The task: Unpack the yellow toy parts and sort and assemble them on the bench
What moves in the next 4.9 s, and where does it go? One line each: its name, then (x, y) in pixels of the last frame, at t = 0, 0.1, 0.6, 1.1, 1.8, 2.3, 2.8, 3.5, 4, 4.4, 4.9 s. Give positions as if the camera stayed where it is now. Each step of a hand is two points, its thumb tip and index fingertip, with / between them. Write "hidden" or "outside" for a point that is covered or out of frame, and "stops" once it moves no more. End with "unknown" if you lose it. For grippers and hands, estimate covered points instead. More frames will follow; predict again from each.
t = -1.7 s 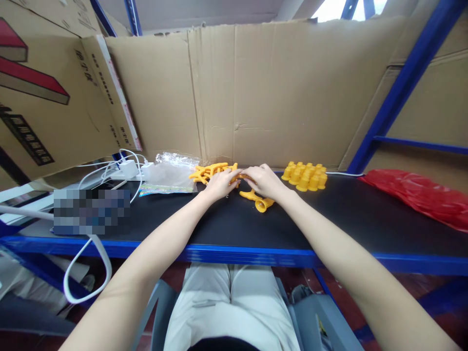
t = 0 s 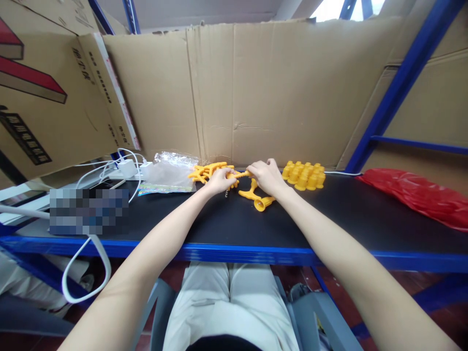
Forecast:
yellow T-handle corkscrew: (233, 175) (233, 175) (232, 176) (231, 176) (223, 153) (212, 161) (208, 163) (214, 161) hidden hidden hidden
yellow bell-shaped corkscrew sleeve: (250, 174) (250, 174) (250, 174) (263, 166) (285, 180) (285, 179) (284, 178) (286, 176) hidden hidden hidden
yellow T-handle corkscrew: (247, 194) (247, 194) (247, 194) (247, 194) (247, 194) (247, 194) (247, 194) (247, 194) (242, 179) (252, 159) (251, 162)
yellow bell-shaped corkscrew sleeve: (254, 184) (254, 184) (254, 184) (254, 184) (254, 184) (254, 184) (254, 184) (256, 185) (257, 174) (270, 162) (269, 165)
yellow T-handle corkscrew: (284, 195) (284, 195) (284, 195) (284, 195) (284, 195) (284, 195) (284, 195) (284, 195) (284, 195) (284, 195) (266, 189)
yellow bell-shaped corkscrew sleeve: (262, 204) (262, 204) (262, 204) (262, 204) (262, 204) (262, 204) (262, 204) (262, 204) (262, 204) (262, 204) (251, 193)
left hand: (235, 180)/(236, 177) (236, 180)/(237, 178) (234, 179)/(235, 181) (231, 180)/(231, 183) (225, 158)/(226, 160) (214, 167)/(219, 164) (217, 174)/(214, 162) (219, 174)/(217, 160) (222, 174)/(220, 168) (249, 181)/(250, 183) (256, 194)/(258, 196)
right hand: (252, 173)/(250, 175) (252, 172)/(250, 174) (249, 176)/(247, 172) (264, 168)/(261, 166) (280, 179)/(286, 175) (281, 177)/(286, 172) (281, 171)/(284, 167) (261, 186)/(250, 185) (263, 177)/(258, 175) (273, 167)/(270, 162) (271, 169)/(269, 164)

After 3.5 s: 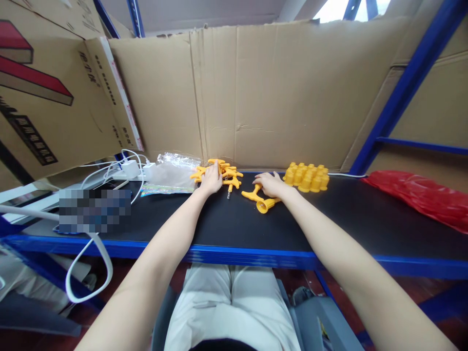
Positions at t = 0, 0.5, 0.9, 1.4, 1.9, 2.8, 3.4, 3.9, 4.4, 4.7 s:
yellow T-handle corkscrew: (251, 196) (244, 180) (255, 160) (253, 164) (253, 164) (253, 164) (254, 156) (250, 161) (235, 172) (237, 164)
yellow bell-shaped corkscrew sleeve: (258, 186) (259, 176) (273, 163) (272, 167) (271, 167) (271, 167) (273, 162) (270, 165) (254, 170) (256, 168)
yellow T-handle corkscrew: (282, 198) (282, 198) (282, 198) (269, 191) (263, 188) stops
yellow bell-shaped corkscrew sleeve: (265, 206) (265, 206) (265, 206) (253, 195) (248, 194) stops
left hand: (221, 175)/(219, 161) (224, 176)/(223, 169) (251, 182)/(252, 184) (258, 196)/(260, 198) (242, 183)/(245, 180) (233, 180)/(241, 180) (218, 175)/(220, 177) (223, 163)/(220, 161) (228, 172)/(230, 158) (236, 170)/(236, 153)
right hand: (264, 187)/(253, 186) (265, 178)/(260, 176) (275, 168)/(273, 163) (273, 171)/(272, 165) (273, 171)/(271, 166) (273, 171)/(271, 166) (274, 166)/(272, 161) (271, 169)/(268, 164) (258, 172)/(252, 168) (257, 171)/(253, 166)

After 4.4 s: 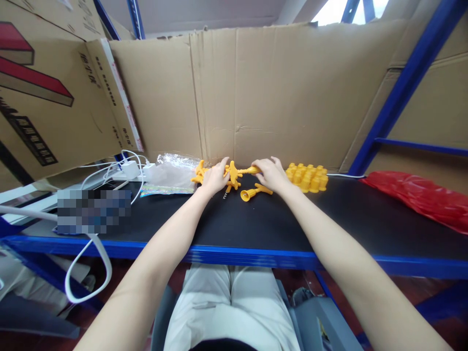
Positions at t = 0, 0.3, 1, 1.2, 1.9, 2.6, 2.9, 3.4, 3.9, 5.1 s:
yellow T-handle corkscrew: (234, 173) (236, 164) (234, 170) (234, 173) (235, 169) (235, 176) (235, 176) (235, 177) (234, 173) (224, 163)
yellow bell-shaped corkscrew sleeve: (253, 171) (255, 168) (253, 171) (251, 171) (251, 172) (251, 172) (252, 173) (252, 174) (272, 167) (275, 176)
left hand: (228, 173)/(229, 159) (235, 171)/(236, 154) (237, 176)/(239, 166) (238, 176)/(240, 170) (237, 174)/(239, 165) (241, 178)/(240, 177) (239, 181)/(238, 176) (238, 182)/(237, 176) (232, 178)/(230, 173) (222, 169)/(221, 165)
right hand: (257, 173)/(251, 169) (257, 171)/(253, 167) (251, 174)/(252, 172) (253, 172)/(251, 171) (250, 174)/(249, 172) (255, 172)/(252, 170) (253, 175)/(251, 172) (255, 176)/(252, 173) (268, 168)/(271, 166) (284, 178)/(282, 177)

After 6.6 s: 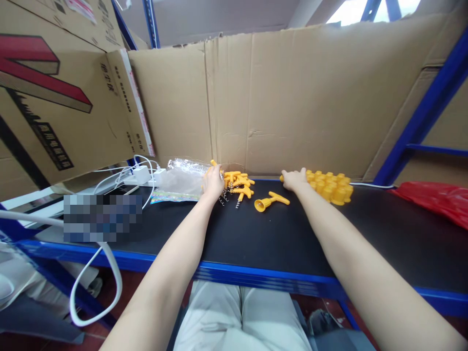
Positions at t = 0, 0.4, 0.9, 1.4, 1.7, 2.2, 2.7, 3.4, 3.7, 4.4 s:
yellow T-handle corkscrew: (215, 166) (222, 169) (224, 170) (226, 168) (230, 173) (230, 174) hidden hidden hidden hidden
yellow bell-shaped corkscrew sleeve: (284, 178) (295, 186) (300, 188) (305, 188) (305, 188) (305, 188) hidden hidden hidden hidden
yellow T-handle corkscrew: (278, 198) (278, 198) (278, 198) (278, 198) (277, 197) (264, 189) (260, 172) (249, 178) (248, 178) (245, 178)
yellow bell-shaped corkscrew sleeve: (263, 205) (263, 205) (263, 205) (263, 205) (262, 204) (278, 204) (275, 185) (270, 184) (269, 182) (265, 182)
left hand: (221, 172)/(222, 166) (224, 177)/(228, 171) (226, 179)/(228, 173) (223, 182)/(230, 172) (227, 188)/(235, 174) (232, 181)/(235, 178) (251, 185)/(256, 170) (251, 184)/(254, 177) (250, 184)/(252, 176) (246, 183)/(247, 176)
right hand: (287, 182)/(284, 176) (296, 185)/(295, 182) (301, 188)/(301, 185) (286, 181)/(288, 179) (265, 190)/(267, 198) (271, 200)/(267, 197) (269, 186)/(264, 176) (270, 186)/(268, 183) (266, 185)/(266, 180) (265, 185)/(262, 182)

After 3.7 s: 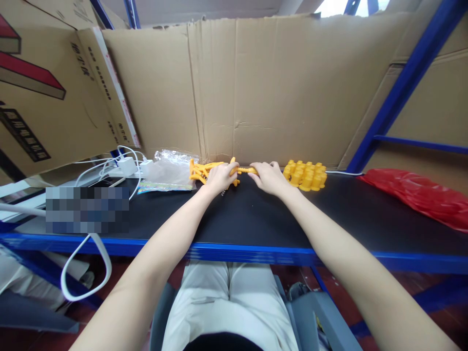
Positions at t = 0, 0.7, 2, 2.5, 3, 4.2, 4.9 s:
yellow T-handle corkscrew: (234, 168) (231, 168) (210, 159) (210, 167) (210, 168) hidden hidden
yellow bell-shaped corkscrew sleeve: (252, 171) (249, 171) (272, 168) (286, 185) hidden (286, 175) (286, 175)
left hand: (236, 174)/(238, 166) (232, 172)/(234, 165) (211, 169)/(214, 163) (213, 172)/(215, 167) (212, 170)/(214, 170) (195, 158)/(190, 146) (142, 171)/(120, 162)
right hand: (250, 173)/(251, 169) (249, 174)/(247, 171) (265, 172)/(271, 172) (278, 180)/(285, 172) unknown

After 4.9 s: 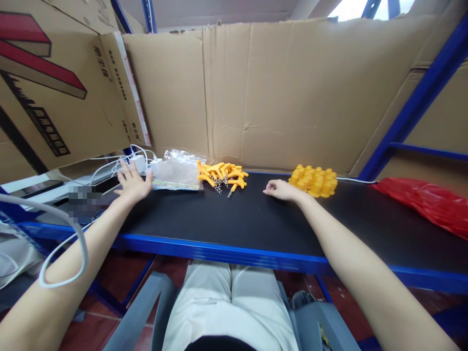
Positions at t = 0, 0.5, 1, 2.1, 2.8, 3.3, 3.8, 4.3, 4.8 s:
yellow bell-shaped corkscrew sleeve: (294, 179) (294, 179) (294, 179) (294, 179) (293, 184) (293, 188) (268, 186) (268, 183) (260, 184)
yellow T-handle corkscrew: hidden hidden hidden (221, 173) (224, 159) (223, 162) (220, 160) (232, 171) (235, 178)
left hand: (152, 170)/(132, 160) (229, 166)/(226, 152) (229, 179)/(230, 179) (227, 178)/(230, 179) (226, 165)/(231, 164) (228, 161)/(227, 162) (224, 159)/(225, 154) (227, 173)/(230, 172) (230, 178)/(234, 178)
right hand: (264, 192)/(269, 193) (264, 192)/(268, 193) (265, 192)/(268, 193) (265, 192)/(268, 193) (278, 174)/(278, 177) (289, 180)/(293, 180) (265, 184)/(267, 180) (266, 190)/(267, 184) (261, 190)/(259, 183)

